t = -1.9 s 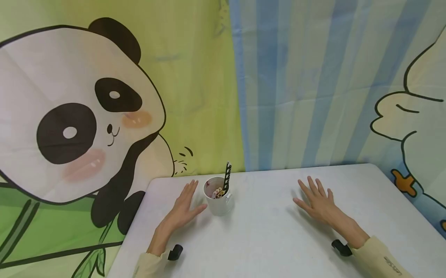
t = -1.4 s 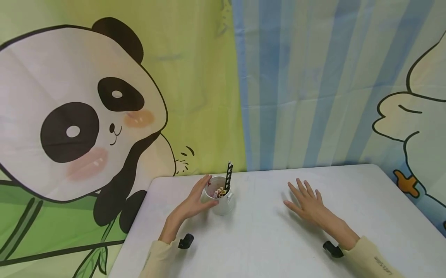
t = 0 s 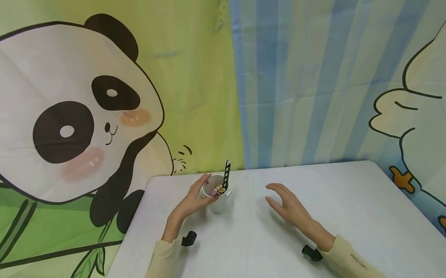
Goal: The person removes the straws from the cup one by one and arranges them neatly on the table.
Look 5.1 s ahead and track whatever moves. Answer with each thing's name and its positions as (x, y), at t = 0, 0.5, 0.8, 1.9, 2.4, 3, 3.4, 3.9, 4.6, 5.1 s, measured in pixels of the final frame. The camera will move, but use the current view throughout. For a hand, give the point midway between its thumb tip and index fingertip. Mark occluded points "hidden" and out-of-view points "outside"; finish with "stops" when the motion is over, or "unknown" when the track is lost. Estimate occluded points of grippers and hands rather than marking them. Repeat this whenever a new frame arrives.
yellow straw: (220, 189) (220, 189) (220, 189) (220, 189) (220, 188) (222, 188) (223, 188) (225, 186) (231, 184) (237, 180)
right hand: (265, 194) (256, 196) (251, 196) (223, 194) (221, 193) (221, 191) (223, 190) (225, 188) (233, 184) (239, 181)

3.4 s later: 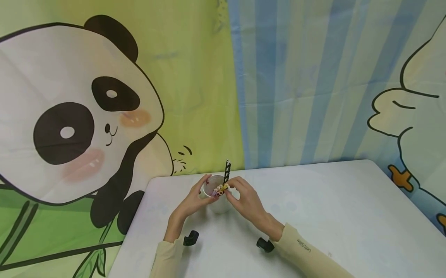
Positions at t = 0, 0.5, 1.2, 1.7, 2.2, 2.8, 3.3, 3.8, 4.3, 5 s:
yellow straw: (224, 188) (225, 186) (232, 183) (237, 179) (248, 178) (257, 179) (254, 178) (257, 186) (260, 188) (262, 190)
right hand: (223, 190) (225, 188) (234, 184) (240, 181) (250, 179) (256, 179) (253, 181) (248, 184) (248, 187) (248, 192)

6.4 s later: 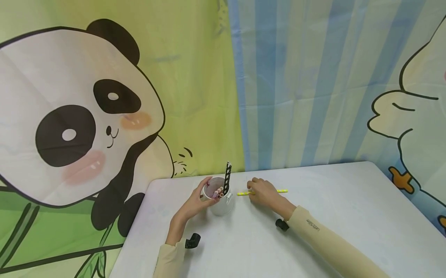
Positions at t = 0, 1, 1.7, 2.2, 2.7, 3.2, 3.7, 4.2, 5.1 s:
orange and white striped straw: hidden hidden (221, 190) (221, 190) (221, 190) (221, 190) (223, 190) (225, 188) (232, 185)
right hand: (247, 193) (244, 193) (236, 199) (228, 197) (221, 197) (220, 196) (221, 195) (224, 191) (232, 184)

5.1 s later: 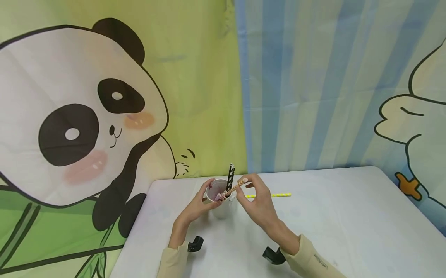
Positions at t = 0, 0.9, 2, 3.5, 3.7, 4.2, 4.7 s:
orange and white striped straw: (235, 188) (250, 188) (264, 199) stops
right hand: (236, 187) (250, 186) (253, 198) (255, 202) (255, 202) (255, 202) (250, 201)

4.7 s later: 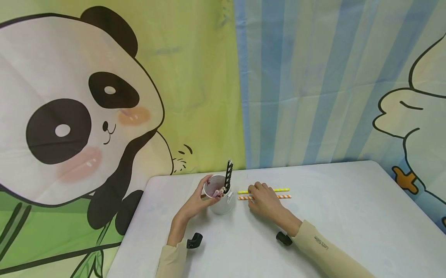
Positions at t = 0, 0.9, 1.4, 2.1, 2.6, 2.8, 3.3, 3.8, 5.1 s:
red and white striped straw: hidden (222, 192) (222, 192) (222, 192) (221, 193) (221, 192) (222, 192) (226, 191) (239, 186)
right hand: (249, 198) (241, 195) (232, 197) (221, 198) (219, 197) (220, 197) (221, 196) (226, 192) (239, 188)

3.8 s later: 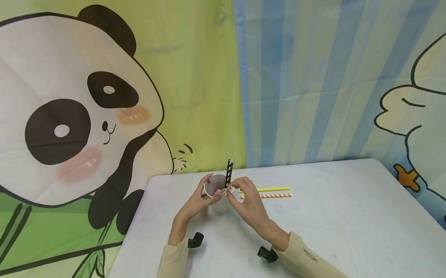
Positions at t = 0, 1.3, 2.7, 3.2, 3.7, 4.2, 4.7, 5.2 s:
red and white striped straw: (226, 190) (239, 185) (252, 199) (262, 203) (265, 203) stops
right hand: (226, 191) (240, 187) (243, 201) (247, 205) (251, 204) stops

